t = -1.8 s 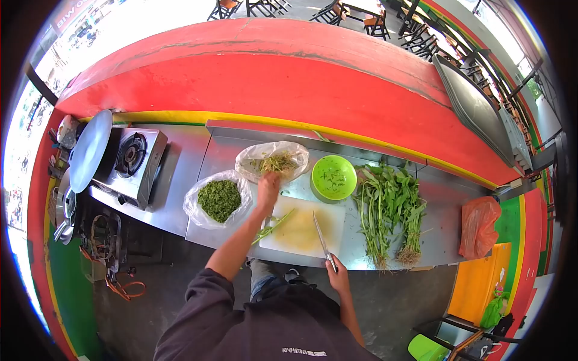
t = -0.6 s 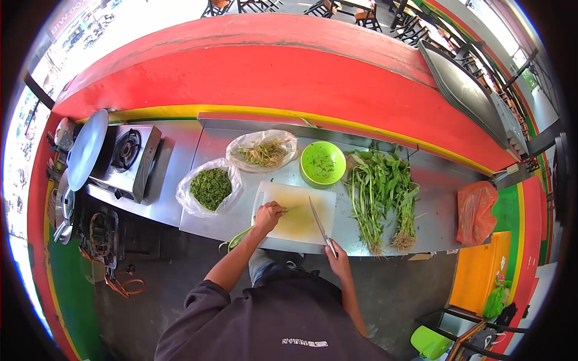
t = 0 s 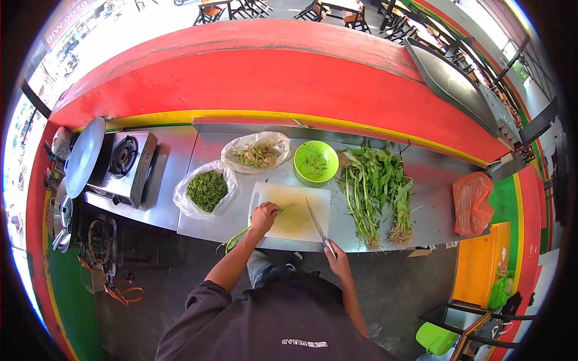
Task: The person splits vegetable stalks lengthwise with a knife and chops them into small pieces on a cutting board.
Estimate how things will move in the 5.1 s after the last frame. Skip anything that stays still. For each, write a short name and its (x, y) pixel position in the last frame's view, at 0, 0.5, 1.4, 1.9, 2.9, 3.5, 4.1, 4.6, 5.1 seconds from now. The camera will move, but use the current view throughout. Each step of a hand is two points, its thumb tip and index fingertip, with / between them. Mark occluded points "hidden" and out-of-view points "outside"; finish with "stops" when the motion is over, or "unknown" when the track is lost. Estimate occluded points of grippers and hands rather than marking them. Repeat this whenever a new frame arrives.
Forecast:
kitchen knife: (320, 228) (318, 229) (315, 231) (314, 233) (312, 236) (310, 236) (313, 236) (314, 237) (309, 243)
long leafy green stalk: (251, 227) (251, 227) (250, 228) (250, 227) (248, 225) (252, 219) (250, 214) (271, 189) (275, 189)
right hand: (326, 246)/(328, 238) (324, 245)/(327, 236) (322, 248)/(324, 240) (319, 250)/(322, 240) (316, 253)/(319, 244) (316, 252)/(319, 244) (320, 251)/(321, 243) (325, 254)/(323, 248) (322, 254)/(316, 252)

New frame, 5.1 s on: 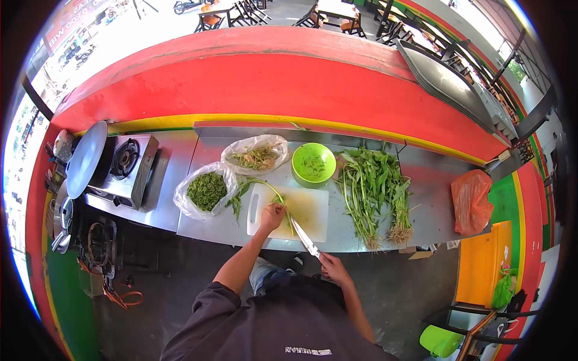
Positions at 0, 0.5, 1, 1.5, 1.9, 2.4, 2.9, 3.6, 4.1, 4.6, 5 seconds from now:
kitchen knife: (308, 242) (308, 243) (308, 242) (311, 229) (315, 227) (303, 238) (304, 242) (303, 244) (313, 244) (306, 236) (300, 233)
long leafy green stalk: (274, 190) (273, 188) (269, 190) (279, 190) (286, 192) (287, 189) (288, 188) (289, 189) (289, 192) (285, 191) (284, 192)
left hand: (286, 205)/(282, 207) (286, 207)/(283, 208) (281, 206)/(278, 205) (285, 213)/(282, 208) (280, 221)/(280, 221) (281, 218)/(281, 219) (280, 218)/(282, 219) (281, 219)/(281, 218) (282, 221)/(281, 220) (281, 223)/(279, 222) (280, 225)/(279, 221)
right hand: (321, 253)/(315, 251) (320, 253)/(314, 252) (320, 254)/(316, 253) (322, 246)/(319, 241) (324, 245)/(320, 240) (318, 251)/(312, 251) (319, 253)/(311, 255) (317, 253)/(310, 255) (326, 258)/(321, 260) (319, 254)/(314, 256) (312, 248)/(307, 250)

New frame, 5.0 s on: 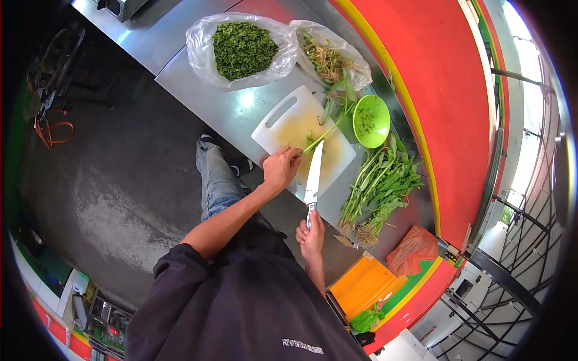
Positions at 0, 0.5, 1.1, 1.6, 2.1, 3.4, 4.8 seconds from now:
kitchen knife: (312, 182) (308, 181) (304, 182) (305, 182) (313, 186) (299, 188) (309, 185)
long leafy green stalk: (331, 128) (330, 128) (330, 129) (329, 132) (321, 142) (309, 148) (331, 150)
left hand: (298, 157)/(300, 151) (297, 156)/(297, 151) (297, 156)/(298, 152) (294, 161)/(292, 157) (284, 176)/(281, 173) (279, 183)/(276, 179) (299, 176)/(291, 164)
right hand: (315, 209)/(306, 204) (311, 206)/(301, 199) (307, 205)/(296, 199) (305, 206)/(296, 200) (312, 212)/(303, 204) (302, 210)/(290, 203) (310, 212)/(298, 205)

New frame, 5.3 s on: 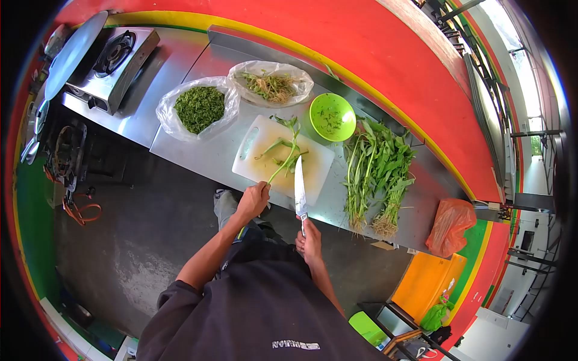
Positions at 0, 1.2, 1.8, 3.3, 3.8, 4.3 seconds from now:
kitchen knife: (301, 195) (285, 196) (281, 200) (285, 197) (278, 199) (279, 199)
long leafy green stalk: (290, 157) (275, 174) (260, 172) (270, 178) stops
left hand: (267, 184)/(267, 187) (268, 185)/(271, 187) (253, 190)/(251, 191) (261, 194)/(260, 193) stops
right hand: (306, 219)/(296, 215) (290, 220)/(284, 219) (283, 224)/(275, 220) stops

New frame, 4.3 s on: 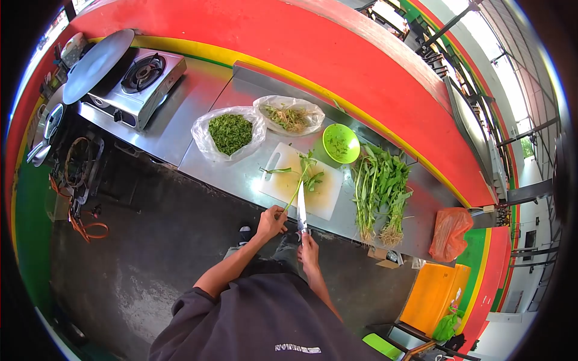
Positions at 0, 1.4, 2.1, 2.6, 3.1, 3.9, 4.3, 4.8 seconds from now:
long leafy green stalk: (294, 195) (284, 198) (284, 195) (281, 207) (281, 210) (296, 208) (283, 213) (288, 217)
left hand: (286, 211)/(283, 211) (281, 207)/(277, 204) (282, 200)/(281, 201) (280, 215)/(278, 217) (281, 217)/(278, 218) (293, 217)/(294, 212) (284, 217)/(283, 215) (297, 201)/(295, 205)

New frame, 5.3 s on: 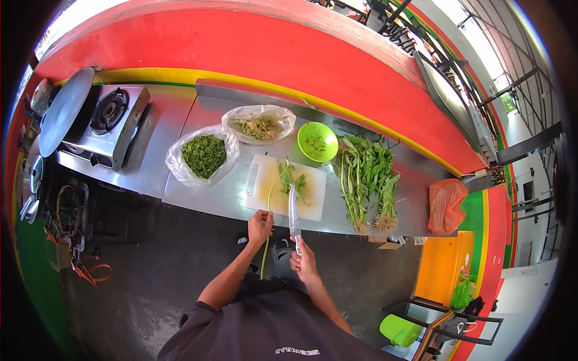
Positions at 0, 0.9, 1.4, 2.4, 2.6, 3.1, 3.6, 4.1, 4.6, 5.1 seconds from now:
kitchen knife: (294, 218) (285, 221) stops
long leafy green stalk: (268, 221) (270, 230) (267, 231) (269, 230) (269, 230) (269, 230) (250, 224) (247, 240) (248, 243) (249, 248)
left hand: (272, 211)/(269, 214) (275, 213)/(272, 213) (274, 216)/(271, 215) (274, 215)/(274, 216) (273, 215)/(273, 216) (275, 215)/(274, 214) (258, 199)/(257, 198) (260, 218)/(258, 217) (261, 222)/(258, 221) (264, 224)/(262, 225)
right hand: (301, 238)/(290, 235) (294, 234)/(281, 233) (292, 235)/(282, 236) (288, 239)/(278, 240) (287, 239)/(277, 241) (284, 238)/(278, 241) (289, 241)/(282, 241) (288, 238)/(287, 238) (288, 237)/(289, 236) (290, 238)/(293, 234)

